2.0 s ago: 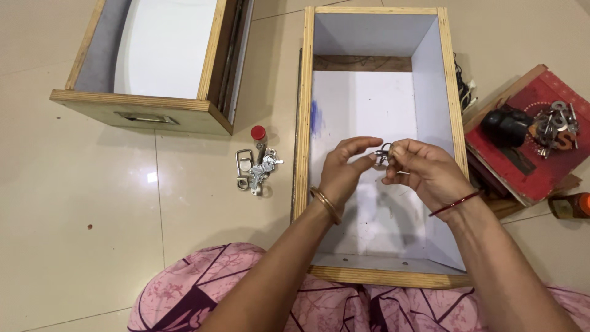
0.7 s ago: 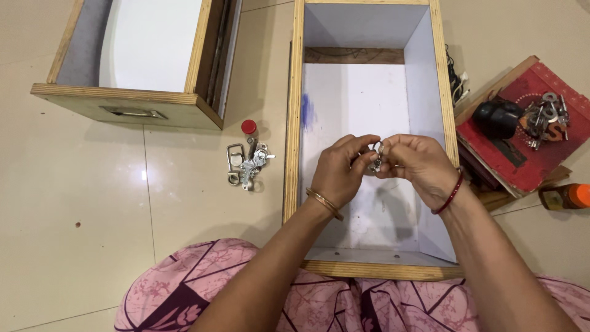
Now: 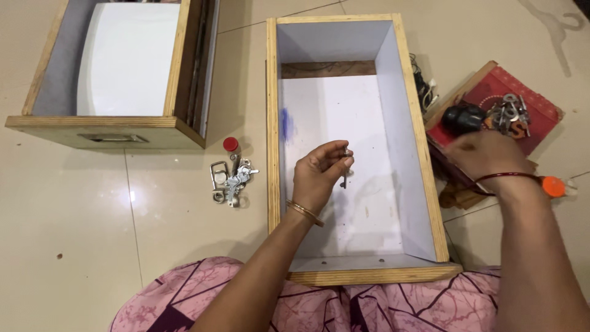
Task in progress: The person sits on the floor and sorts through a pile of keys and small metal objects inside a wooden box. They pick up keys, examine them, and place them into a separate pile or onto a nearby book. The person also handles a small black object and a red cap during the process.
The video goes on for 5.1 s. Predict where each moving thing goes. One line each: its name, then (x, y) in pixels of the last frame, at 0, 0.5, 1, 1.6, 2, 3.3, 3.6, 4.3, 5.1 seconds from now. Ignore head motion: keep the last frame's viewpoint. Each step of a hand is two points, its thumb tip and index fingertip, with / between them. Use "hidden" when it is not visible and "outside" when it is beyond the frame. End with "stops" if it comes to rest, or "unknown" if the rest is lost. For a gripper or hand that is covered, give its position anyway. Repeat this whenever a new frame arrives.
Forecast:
key ring with a long key and small keys: (346, 168) (354, 172) (353, 170) (356, 171) (357, 174) (354, 162) (352, 170) (367, 166) (357, 174)
small flat brass key: hidden hidden hidden (465, 141) (389, 162) (373, 160) (379, 168) (389, 170) (388, 173)
left hand: (350, 161)/(346, 144) (354, 164)/(352, 147) (354, 163)/(351, 146) (357, 163)/(355, 146) (358, 163)/(360, 150) (357, 165)/(357, 150) (355, 166)/(356, 149) (359, 170)/(366, 159) (351, 162)/(356, 154)
right hand: (447, 150)/(452, 149) (465, 155)/(483, 135) (472, 146)/(481, 146) (473, 158)/(473, 151) (406, 161)/(399, 158) (378, 168)/(369, 142) (379, 161)/(372, 152) (383, 153)/(376, 161) (379, 157)/(372, 167)

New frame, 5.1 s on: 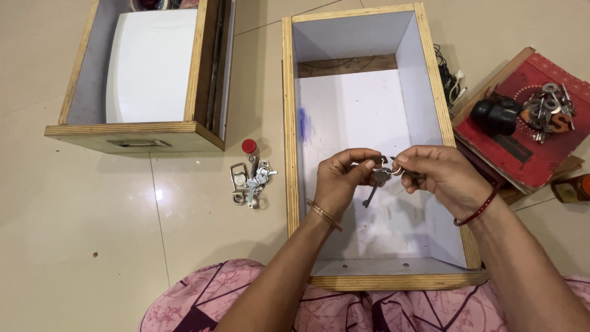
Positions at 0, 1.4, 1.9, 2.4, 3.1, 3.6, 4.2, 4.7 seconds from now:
key ring with a long key and small keys: (380, 176) (381, 163) (381, 166) (377, 163) (382, 157) (388, 155) (387, 165) (385, 168)
small flat brass key: (413, 175) hidden (403, 165) hidden hidden hidden hidden hidden
left hand: (373, 164)/(378, 155) (383, 169)/(381, 161) (381, 169)/(380, 163) (379, 172)/(370, 167) (379, 162)/(378, 143) (375, 159)/(382, 146) (380, 164)/(380, 161) (381, 166)/(379, 163)
right hand: (402, 159)/(396, 169) (393, 163)/(386, 166) (391, 169)/(388, 169) (384, 170)/(379, 173) (394, 156)/(386, 160) (403, 150)/(392, 154) (395, 153)/(388, 157) (396, 153)/(387, 158)

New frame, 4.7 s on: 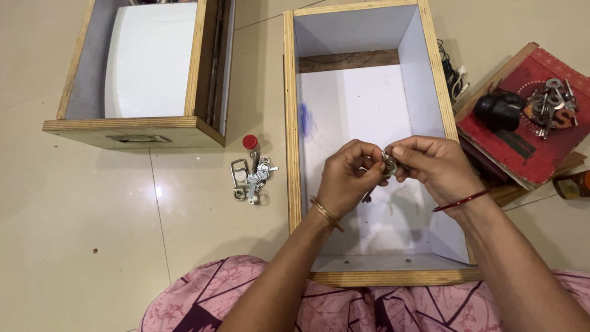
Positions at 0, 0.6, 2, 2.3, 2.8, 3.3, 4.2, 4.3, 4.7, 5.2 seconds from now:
key ring with a long key and small keys: (387, 165) (384, 167) (359, 167) (363, 167) (381, 143) (382, 155) (397, 169) (389, 171) (381, 178) (384, 155)
small flat brass key: hidden hidden (398, 159) (394, 161) (423, 151) (453, 142) (389, 145) (381, 148) (383, 144) (392, 141)
left hand: (383, 163)/(382, 159) (379, 162)/(383, 154) (352, 148)/(351, 145) (350, 147)/(355, 143) (361, 151)/(370, 143) (361, 152)/(370, 142) (369, 145)/(391, 148) (367, 145)/(394, 151) (356, 145)/(387, 158) (390, 164)/(391, 158)
right hand: (398, 150)/(389, 154) (395, 156)/(391, 165) (371, 177)/(385, 155) (378, 172)/(379, 156) (420, 140)/(415, 128) (422, 142)/(420, 130) (395, 152)/(383, 131) (397, 148)/(378, 137) (394, 155)/(383, 133) (393, 161)/(389, 131)

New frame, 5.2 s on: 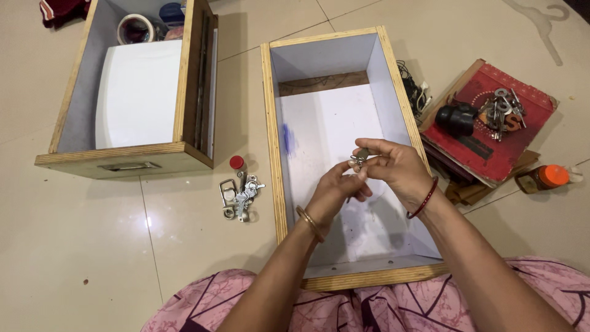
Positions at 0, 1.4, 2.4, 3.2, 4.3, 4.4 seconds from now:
key ring with a long key and small keys: (357, 166) (464, 167) hidden (444, 181) stops
left hand: (361, 173)/(363, 168) (454, 139)/(455, 137) (437, 138)/(457, 146) (375, 161)/(381, 157) (294, 162)/(262, 135) (292, 160)/(257, 139)
right hand: (364, 170)/(359, 144) (510, 137)/(503, 132) (472, 162)/(460, 166) (477, 155)/(461, 151) (448, 138)/(457, 94) (449, 136)/(461, 94)

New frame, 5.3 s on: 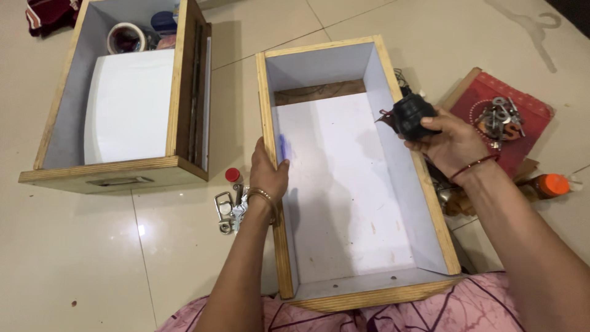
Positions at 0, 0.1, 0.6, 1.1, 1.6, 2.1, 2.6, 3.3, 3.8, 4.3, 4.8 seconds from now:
black rounded device with wires: (413, 117) (405, 120) (394, 125) (338, 110) (319, 94) (319, 91) (294, 98) (288, 101) (284, 91) stops
left hand: (285, 161)/(260, 137) (285, 161)/(260, 136) (282, 150)/(266, 144) (279, 151)/(260, 135) stops
right hand: (427, 119)/(411, 108) (418, 122)/(403, 108) (398, 131)/(386, 119) (341, 127)/(340, 99) (317, 109)/(332, 77) (327, 92)/(327, 91) (291, 114)/(302, 88) (286, 121)/(307, 88) (286, 114)/(294, 113) (293, 129)/(296, 113) (417, 119)/(415, 104)

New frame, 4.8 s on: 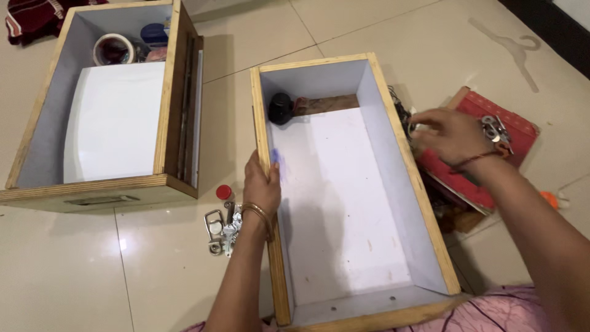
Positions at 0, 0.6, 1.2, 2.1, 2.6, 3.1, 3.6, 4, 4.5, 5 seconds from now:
large key bunch with orange S keychain: (495, 134) (495, 134) (481, 133) (486, 134) (500, 130) (507, 136) (481, 132) (478, 129) (477, 128) (484, 136)
single long silver key: hidden hidden hidden (468, 152) (471, 146) (457, 141) (452, 134) hidden hidden hidden
left hand: (274, 163)/(256, 149) (278, 178)/(248, 149) (300, 186)/(284, 154) (301, 185)/(286, 156) (435, 160)/(425, 122) (457, 148)/(459, 139) (449, 130)/(460, 127) (433, 133)/(445, 131) (428, 136)/(439, 135) (429, 131)/(440, 132)
right hand: (414, 135)/(411, 120) (562, 132)/(557, 124) (471, 148)/(504, 125) (505, 131)/(502, 127) (516, 115)/(504, 112) (498, 132)/(485, 125) (466, 158)/(477, 145) (457, 151)/(478, 139) (466, 150)/(481, 138) (490, 134)/(492, 125)

